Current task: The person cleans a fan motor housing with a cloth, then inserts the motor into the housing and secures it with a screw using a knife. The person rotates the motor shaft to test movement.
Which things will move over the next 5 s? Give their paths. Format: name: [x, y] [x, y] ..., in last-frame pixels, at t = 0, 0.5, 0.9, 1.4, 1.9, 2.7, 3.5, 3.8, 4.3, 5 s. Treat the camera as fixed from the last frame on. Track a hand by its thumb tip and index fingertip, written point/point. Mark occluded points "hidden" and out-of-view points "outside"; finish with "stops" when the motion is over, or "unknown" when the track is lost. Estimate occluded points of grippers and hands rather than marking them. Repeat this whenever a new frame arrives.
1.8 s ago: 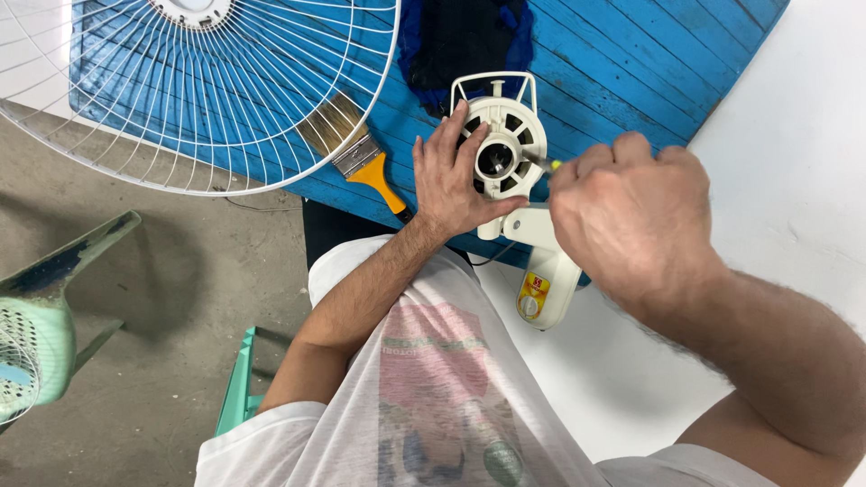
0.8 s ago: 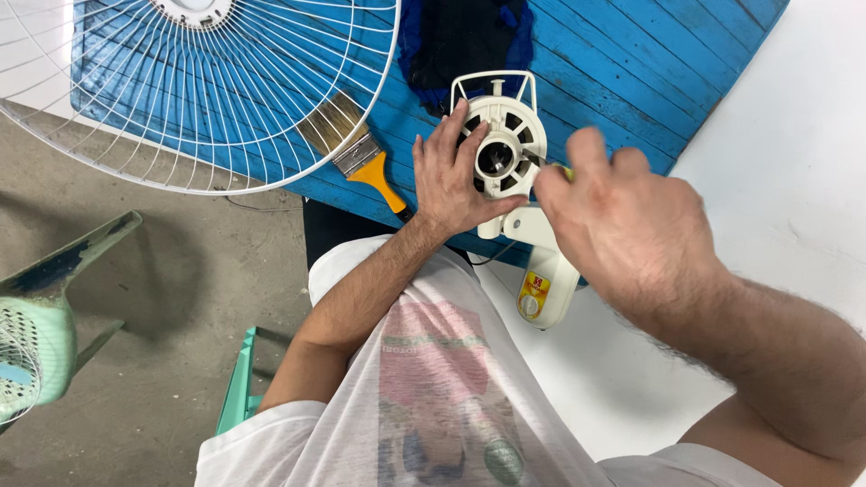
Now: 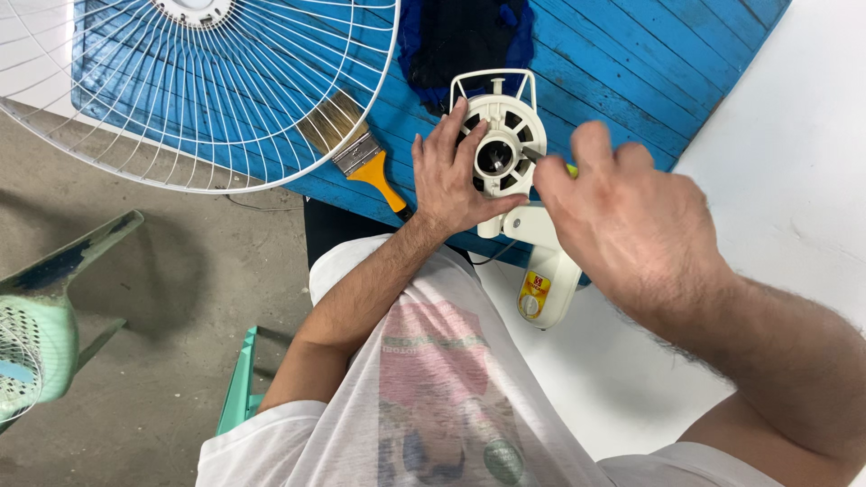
cream fan motor housing with mount: [503, 160] [502, 160] [503, 160] [503, 160] [502, 164] [499, 166] [476, 168] [479, 164] [488, 160] [493, 156]
knife with yellow-green handle: [559, 165] [559, 167] [557, 164] [563, 171] [537, 170] [559, 187] [545, 217] [495, 193] [496, 177] [498, 172]
right hand: [603, 219]/[590, 181] [610, 214]/[607, 188] [602, 213]/[603, 193] [608, 212]/[618, 208] [592, 217]/[582, 188] [595, 230]/[580, 186] [570, 246]/[567, 208] [536, 218]/[528, 194] [535, 205]/[527, 177] [543, 204]/[538, 180]

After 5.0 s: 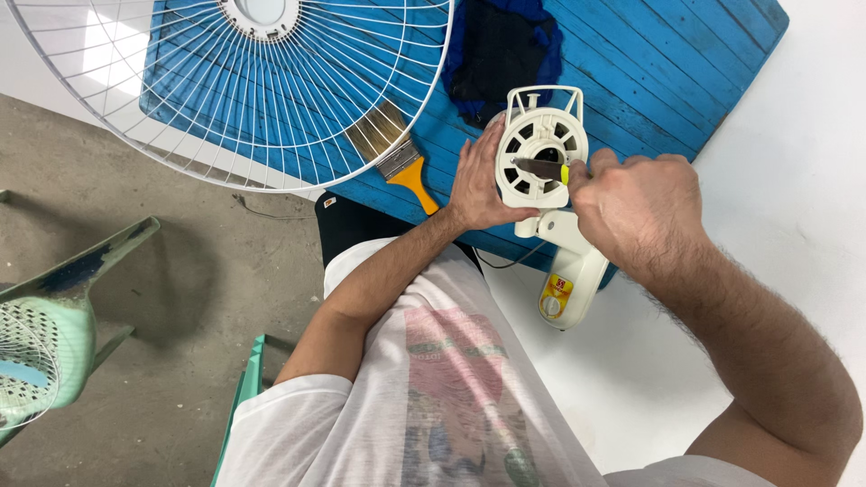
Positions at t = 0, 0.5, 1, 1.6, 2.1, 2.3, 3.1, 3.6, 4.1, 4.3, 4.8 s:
cream fan motor housing with mount: [543, 165] [543, 164] [529, 166] [537, 161] [538, 170] [539, 163] [500, 170] [509, 164] [507, 158] [506, 164] [495, 148]
knife with yellow-green handle: [563, 173] [552, 177] [534, 190] [691, 142] [693, 165] stops
dark blue and black cloth: [501, 57] [501, 57] [501, 57] [501, 57] [501, 57] [501, 57] [541, 112] [575, 134] [516, 221] [489, 267] [493, 234]
left hand: [536, 213]/[503, 124] [537, 212]/[501, 124] [534, 211]/[503, 120] [531, 208]/[494, 115] [562, 194]/[487, 132] [559, 194]/[480, 134] [474, 160]/[441, 135] [477, 160]/[442, 129] [468, 157]/[440, 125] [469, 151]/[444, 119] [464, 133]/[438, 97]
right hand: [607, 201]/[599, 180] [582, 215]/[590, 216] [554, 220]/[564, 204] [672, 140]/[680, 152] [575, 81]/[623, 32] [525, 73]/[562, 17] [563, 124]/[567, 102] [571, 144]/[586, 124] [484, 248]/[495, 227] [491, 283]/[485, 266] [471, 220]/[486, 214]

